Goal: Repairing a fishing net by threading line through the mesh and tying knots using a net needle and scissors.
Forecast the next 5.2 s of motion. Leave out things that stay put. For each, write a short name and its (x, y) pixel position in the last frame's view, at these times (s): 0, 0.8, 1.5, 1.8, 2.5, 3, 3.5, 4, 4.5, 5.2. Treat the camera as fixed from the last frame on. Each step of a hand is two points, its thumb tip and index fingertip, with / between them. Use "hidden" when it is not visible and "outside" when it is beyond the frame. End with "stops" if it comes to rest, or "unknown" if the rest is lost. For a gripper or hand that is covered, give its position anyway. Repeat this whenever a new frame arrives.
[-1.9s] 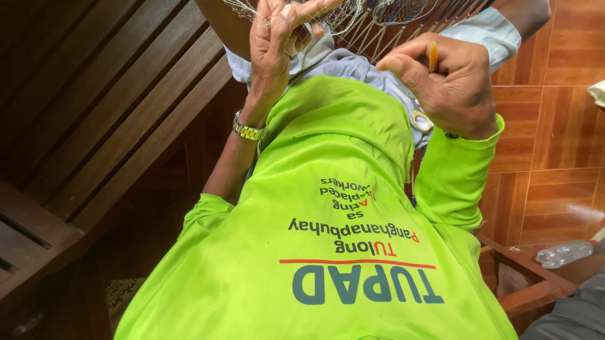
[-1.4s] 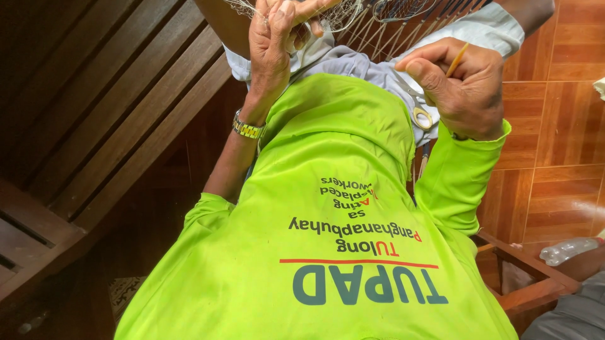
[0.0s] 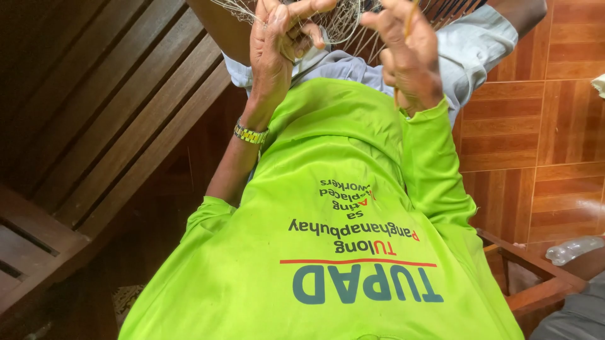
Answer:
wooden net needle: (403, 52) (395, 40) (405, 38) (404, 38) (391, 41) (389, 41) (398, 44) (403, 47) (438, 10) (355, 29)
white fishing net: (326, 17) (332, 15) (338, 17) (341, 20) (340, 27) (342, 28) (345, 30) (338, 23) (330, 18) (308, 4)
left hand: (282, 10)/(278, 25) (291, 9)/(278, 16) (289, 0)/(293, 16) (304, 8)/outside (302, 9)/(297, 31) (302, 16)/(321, 15) (309, 19)/(312, 35) (298, 20)/(325, 14) (302, 25)/(288, 40) (307, 20)/(288, 49)
right hand: (384, 14)/outside outside/(370, 5) outside/(388, 11) outside/(401, 10) outside/(383, 22) (375, 3)/(387, 13) (382, 4)/(379, 12) (392, 6)/outside (438, 20)/outside (348, 20)/(341, 15)

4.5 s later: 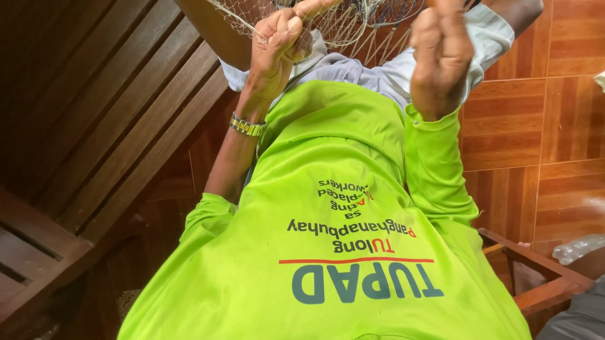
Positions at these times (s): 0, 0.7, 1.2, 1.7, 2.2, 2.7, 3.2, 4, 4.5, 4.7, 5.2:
wooden net needle: (433, 8) (351, 29) (343, 22) (287, 74) (315, 95) (312, 92) (334, 62) (350, 74) (423, 110) (434, 101) (367, 124)
white fishing net: (326, 19) (305, 6) (293, 5) (312, 11) (322, 17) (322, 16) (321, 20) (320, 20) (318, 15) stops
left hand: (299, 26)/(285, 41) (304, 21)/(286, 50) (293, 21)/(304, 38) (287, 15)/outside (278, 12)/(312, 12) (275, 9)/(313, 10) (277, 12)/(317, 5) (278, 12)/(301, 25) (279, 10)/(309, 12) (280, 10)/(313, 1) (280, 8)/outside
right hand: (434, 18)/outside (343, 20)/(337, 15) (322, 23)/(336, 1) (260, 96)/(282, 84) (325, 80)/(314, 67) (310, 68)/(300, 58) (326, 61)/(350, 14) (360, 79)/(340, 69) (461, 128)/(440, 107) (467, 90)/(436, 82) (354, 89)/(329, 82)

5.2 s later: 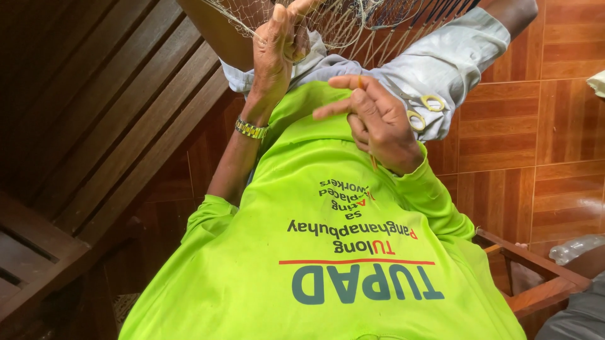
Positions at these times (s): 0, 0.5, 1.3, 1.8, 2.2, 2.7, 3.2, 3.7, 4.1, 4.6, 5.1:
wooden net needle: (368, 127) (372, 110) (370, 104) (308, 112) (333, 62) (322, 28) (329, 29) (312, 31) (325, 42) (439, 38) (386, 51)
white fishing net: (321, 19) (322, 20) (323, 20) (321, 18) (316, 16) (295, 9) (290, 13) (272, 6) (276, 7) (315, 19) (318, 20)
left hand: (280, 13)/outside (281, 12)/(312, 1) (288, 22)/(310, 1) (291, 25)/outside (270, 16)/(298, 21) (269, 14)/(314, 2) (268, 10)/(316, 9) (283, 21)/(305, 42) (289, 24)/(320, 21) (284, 18)/(320, 5) (292, 22)/(316, 3)
right hand: (354, 92)/(330, 85) (351, 105)/(335, 97) (346, 101)/(329, 92) (296, 112)/(278, 86) (332, 66)/(318, 39) (320, 33)/(312, 22) (319, 25)/(310, 18) (297, 40)/(302, 7) (314, 31)/(316, 25) (449, 18)/(447, 18) (369, 46)/(355, 47)

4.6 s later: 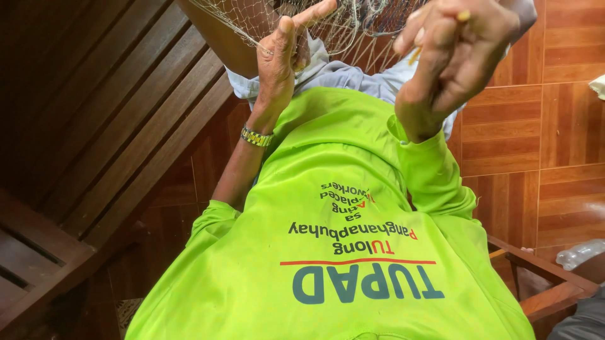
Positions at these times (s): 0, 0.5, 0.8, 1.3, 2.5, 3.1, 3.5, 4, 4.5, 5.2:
wooden net needle: (437, 40) (387, 54) (404, 56) (444, 56) (428, 102) (401, 101) (377, 101) (354, 102) (379, 84) (326, 116)
white fishing net: (317, 24) (319, 25) (319, 27) (318, 25) outside outside outside (295, 6) (298, 11) (297, 19)
left hand: (286, 24)/(322, 11) (295, 27)/(317, 8) (288, 29)/(311, 5) (285, 28)/(316, 10) (297, 23)/(320, 13) (290, 20)/(315, 10) (287, 24)/(316, 19) (281, 22)/(289, 57) (275, 16)/(291, 45) (273, 16)/(301, 27)
right hand: (446, 20)/(444, 20) (369, 49)/(356, 50) (370, 60)/(372, 66) (408, 43)/(402, 47) (393, 99)/(382, 100) (389, 79)/(371, 90) (344, 69)/(328, 77) (345, 47)/(314, 47) (383, 50)/(365, 42) (337, 116)/(335, 104)

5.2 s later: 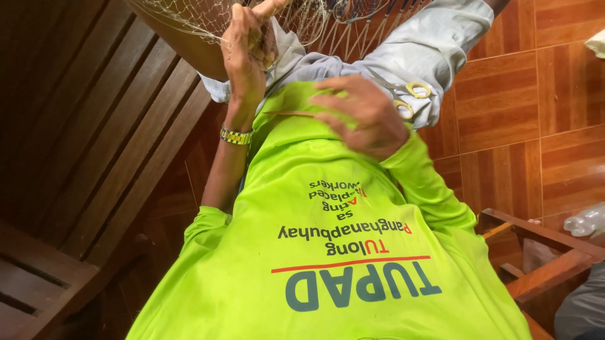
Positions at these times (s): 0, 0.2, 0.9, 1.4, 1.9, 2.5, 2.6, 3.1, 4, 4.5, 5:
yellow-handled scissors: (398, 90) (399, 91) (400, 93) (407, 97) (431, 79) (345, 23) (336, 20) (327, 13) (332, 11) (333, 15) (352, 24)
white fishing net: (265, 17) (267, 17) (265, 14) (253, 16) (254, 16) (249, 1) outside (251, 6) (249, 12) (248, 15) (262, 20)
left hand: (239, 18)/(270, 25) (245, 23)/(272, 32) (241, 29)/(258, 47) (236, 31)/(249, 36) (236, 26)/(270, 32) (244, 30)/(266, 45) (244, 30)/(264, 44) (247, 31)/(275, 32) (244, 28)/(288, 25) (240, 27)/(278, 27) (239, 21)/(266, 40)
right hand: (318, 112)/(315, 101) (391, 94)/(394, 81) (406, 109)/(410, 86) (410, 112)/(416, 91) (435, 101)/(440, 74) (367, 41)/outside (360, 34)/outside (346, 22)/outside (349, 11)/outside (356, 20)/outside (368, 40)/(375, 10)

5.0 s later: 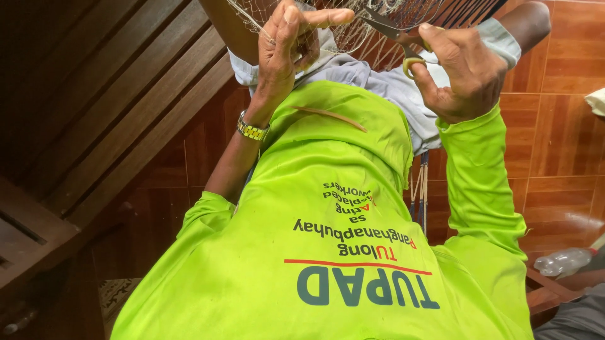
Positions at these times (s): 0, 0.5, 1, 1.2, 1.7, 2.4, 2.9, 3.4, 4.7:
wooden net needle: (331, 114) (331, 114) (331, 114) (331, 114) (331, 114) (331, 114) (342, 100) (424, 78) (462, 63)
yellow-handled scissors: (400, 36) (383, 37) (377, 33) (376, 33) (379, 59) hidden hidden hidden hidden
white fishing net: (317, 13) (320, 9) (318, 12) (318, 12) (317, 14) (299, 14) (289, 7) (295, 7) (340, 20)
left hand: (296, 10)/(315, 33) (297, 13)/(326, 29) (298, 19)/(327, 26) (298, 18)/(323, 29) (281, 8)/(298, 16) outside/(282, 21) (263, 1)/(274, 9) outside/(274, 23) (260, 7)/(281, 20)
right hand: (410, 55)/(426, 27) (396, 50)/(406, 23) (389, 46)/(398, 19) (388, 45)/(397, 19) (392, 73)/(398, 51) (359, 107)/(358, 88) (353, 99)/(347, 92) (400, 63)/(372, 82) (438, 36)/(411, 37)

